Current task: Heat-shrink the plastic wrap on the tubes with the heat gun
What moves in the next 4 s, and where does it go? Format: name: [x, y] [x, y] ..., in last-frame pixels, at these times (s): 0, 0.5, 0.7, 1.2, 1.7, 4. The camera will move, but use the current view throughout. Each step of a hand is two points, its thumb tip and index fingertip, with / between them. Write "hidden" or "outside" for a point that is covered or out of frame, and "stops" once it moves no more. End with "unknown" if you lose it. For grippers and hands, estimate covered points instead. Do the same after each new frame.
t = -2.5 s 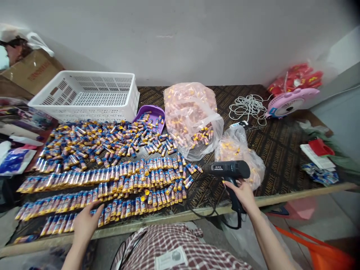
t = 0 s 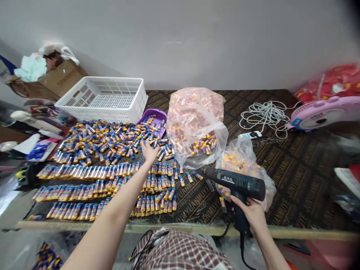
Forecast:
black heat gun: [240, 187] [277, 211] [267, 205] [200, 172] [201, 174] [119, 174]
left hand: [159, 149]/[156, 142] [195, 180]/[202, 179] [193, 183]/[198, 182] [153, 149]/[147, 137] [146, 156]/[146, 154] outside
right hand: [231, 196]/[234, 196] [265, 223]/[269, 222] [258, 219]/[261, 218] [195, 182]/[198, 176] [198, 186]/[199, 181] [111, 188]/[122, 184]

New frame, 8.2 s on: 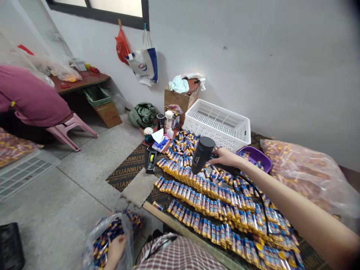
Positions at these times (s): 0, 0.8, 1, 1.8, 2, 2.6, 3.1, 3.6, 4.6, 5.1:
black heat gun: [204, 153] [239, 163] [239, 162] [193, 149] [185, 146] [251, 174] [222, 167] [248, 181] [234, 175] [233, 168]
left hand: [128, 231]/[129, 233] [181, 167]/[177, 166] [192, 162]/[184, 158] [150, 162]/[149, 162] [140, 176]/[139, 177] [169, 169]/[169, 167] [164, 168]/[165, 167] [179, 171]/[173, 160] [178, 172]/[176, 160] [186, 150]/[181, 148]
right hand: [210, 162]/[210, 161] [237, 172]/[235, 174] [237, 172]/[236, 174] [195, 157]/[194, 156] [189, 156]/[189, 155] [252, 184]/[250, 184] [223, 176]/[220, 176] [246, 191]/[244, 191] [233, 185]/[230, 184] [230, 175]/[228, 175]

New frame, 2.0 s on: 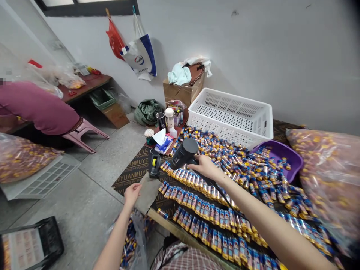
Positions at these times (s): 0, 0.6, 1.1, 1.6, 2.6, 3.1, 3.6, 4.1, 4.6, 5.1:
black heat gun: [186, 154] [275, 192] [233, 180] [271, 199] [250, 188] [248, 178] [222, 165] [267, 194] [232, 184] [252, 194]
left hand: [142, 185]/[142, 185] [172, 175]/[172, 172] [166, 174]/[169, 172] [184, 177]/[177, 164] [183, 177]/[181, 163] [191, 153]/[186, 149] [182, 173]/[181, 171] [181, 172]/[179, 171] [172, 171]/[174, 169] [173, 178]/[175, 176]
right hand: [190, 166]/[190, 163] [276, 208]/[273, 204] [234, 193]/[231, 190] [268, 215]/[265, 211] [248, 203]/[245, 199] [245, 190]/[242, 187] [222, 178]/[220, 176] [267, 208]/[264, 204] [232, 198]/[229, 196] [252, 210]/[249, 209]

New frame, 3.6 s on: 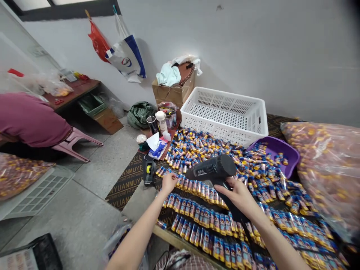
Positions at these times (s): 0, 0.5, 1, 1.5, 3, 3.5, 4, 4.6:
black heat gun: [216, 171] [265, 200] [228, 192] [249, 200] [327, 244] hidden hidden [340, 260]
left hand: [177, 179]/[176, 177] [176, 177]/[175, 177] [167, 178]/[169, 175] [168, 185]/[170, 183] [219, 206]/[223, 191] [202, 163]/[210, 174] [210, 180]/[211, 182] [205, 182]/[202, 180]
right hand: [217, 185]/[215, 183] [265, 216]/[262, 210] [228, 207]/[225, 203] [250, 218]/[247, 216] [330, 269]/[316, 257] unknown

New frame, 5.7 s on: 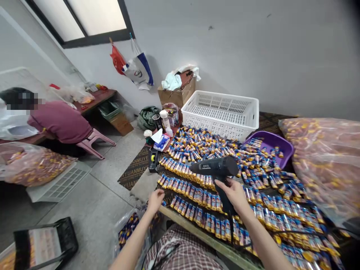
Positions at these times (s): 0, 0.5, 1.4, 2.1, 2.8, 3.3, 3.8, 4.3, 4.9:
black heat gun: [218, 170] [263, 195] [237, 183] [181, 154] [193, 158] [261, 194] outside [354, 221] [322, 208]
left hand: [164, 194]/[166, 193] [188, 166]/[193, 160] [185, 142]/[185, 138] [131, 170]/[132, 168] [136, 174]/[137, 173] [183, 170]/[185, 169] [218, 182]/[212, 173] [237, 180]/[234, 168] [216, 155]/[215, 150]
right hand: [217, 181]/[217, 180] [258, 209]/[260, 209] [229, 193]/[232, 194] [179, 163]/[181, 162] [190, 168]/[192, 168] [256, 208]/[258, 208] outside/[354, 252] outside/[348, 234] [323, 225]/[314, 221]

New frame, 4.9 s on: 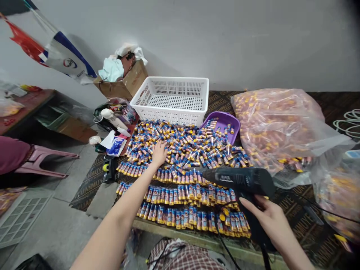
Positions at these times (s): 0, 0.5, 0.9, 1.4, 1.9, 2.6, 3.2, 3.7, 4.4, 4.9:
black heat gun: [244, 183] [212, 166] [204, 165] hidden hidden outside [306, 201] [346, 208] [288, 197] [246, 184]
left hand: [167, 149]/[167, 144] [152, 170]/[155, 167] [154, 169]/[156, 167] [165, 169]/[167, 168] [173, 175]/[173, 174] [246, 193]/[251, 189] [223, 180]/[222, 173] [211, 171]/[209, 168] [190, 192]/[188, 189] [182, 195]/[180, 192]
right hand: [241, 200]/[240, 196] [208, 181]/[210, 178] [201, 178]/[202, 177] unknown

